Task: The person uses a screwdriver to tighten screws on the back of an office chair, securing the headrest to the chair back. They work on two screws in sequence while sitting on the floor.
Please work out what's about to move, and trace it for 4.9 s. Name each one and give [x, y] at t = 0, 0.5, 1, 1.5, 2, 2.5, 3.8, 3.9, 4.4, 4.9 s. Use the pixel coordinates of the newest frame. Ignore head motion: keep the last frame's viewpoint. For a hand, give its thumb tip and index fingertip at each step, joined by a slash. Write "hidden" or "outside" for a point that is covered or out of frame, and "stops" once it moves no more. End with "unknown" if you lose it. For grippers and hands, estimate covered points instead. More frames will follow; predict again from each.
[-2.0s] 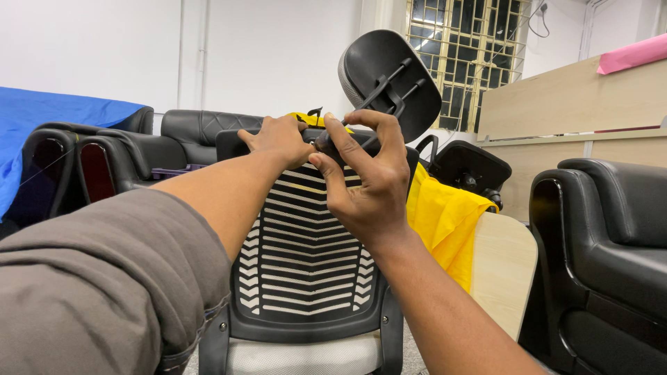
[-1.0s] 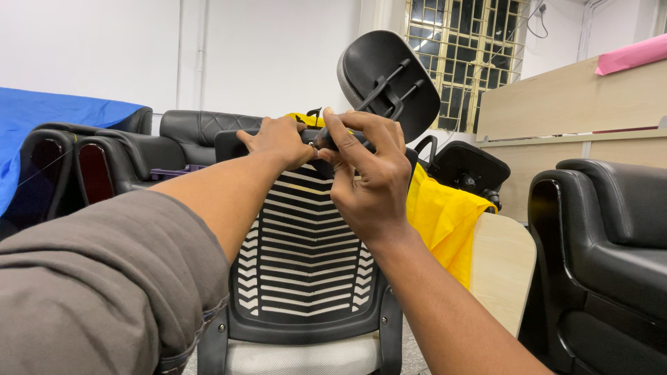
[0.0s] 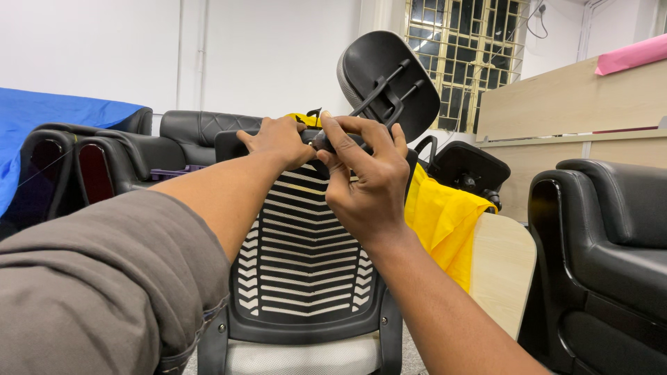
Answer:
black-handled screwdriver: [324, 141] [323, 143] [326, 140] [328, 141] [339, 140] [331, 141] stops
right hand: [324, 152]/[320, 118] [322, 152]/[323, 116] [323, 151]/[328, 113] [314, 153]/[331, 116] [322, 146]/[352, 117] [323, 152]/[338, 120] [323, 152]/[328, 116] [328, 152]/[324, 113] [326, 150]/[321, 112] [334, 148]/[328, 111]

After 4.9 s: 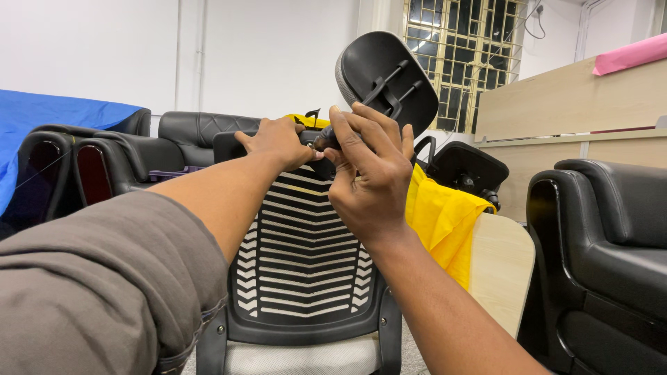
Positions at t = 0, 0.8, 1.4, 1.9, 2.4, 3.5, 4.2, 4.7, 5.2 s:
left hand: [322, 159]/[300, 133] [325, 155]/[303, 133] [311, 151]/[300, 131] [314, 152]/[300, 132] [322, 157]/[302, 135] [325, 154]/[301, 132] [321, 149]/[303, 136] [321, 149]/[301, 137] [325, 154]/[300, 139]
right hand: [333, 148]/[327, 111] [316, 145]/[330, 112] [320, 151]/[338, 122] [319, 152]/[339, 125] [337, 150]/[336, 111] [322, 144]/[336, 115] [318, 143]/[338, 118] [318, 145]/[339, 121] [323, 146]/[335, 113]

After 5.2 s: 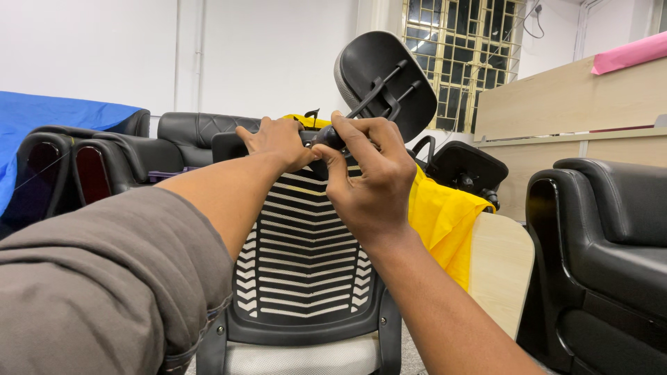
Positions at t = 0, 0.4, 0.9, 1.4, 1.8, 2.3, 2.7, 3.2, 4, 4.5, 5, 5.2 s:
black-handled screwdriver: [328, 138] [328, 141] [321, 146] [324, 145] [326, 143] [326, 129] [331, 129] [333, 132] [327, 131] [322, 134] [317, 149] [317, 151]
left hand: [324, 155]/[300, 140] [313, 150]/[299, 135] [312, 159]/[296, 131] [312, 157]/[297, 135] [306, 152]/[297, 135] [314, 153]/[298, 134] [320, 154]/[299, 141] [322, 155]/[299, 139] [321, 155]/[297, 138] [319, 157]/[298, 140] [304, 159]/[296, 141] [312, 156]/[297, 140]
right hand: [322, 146]/[333, 113] [314, 147]/[333, 119] [307, 154]/[326, 125] [309, 151]/[328, 125] [312, 149]/[330, 123] [316, 139]/[330, 107] [321, 134]/[339, 104] [322, 133]/[340, 105] [319, 137]/[335, 106] [322, 143]/[316, 108] [303, 157]/[312, 125] [304, 158]/[315, 128]

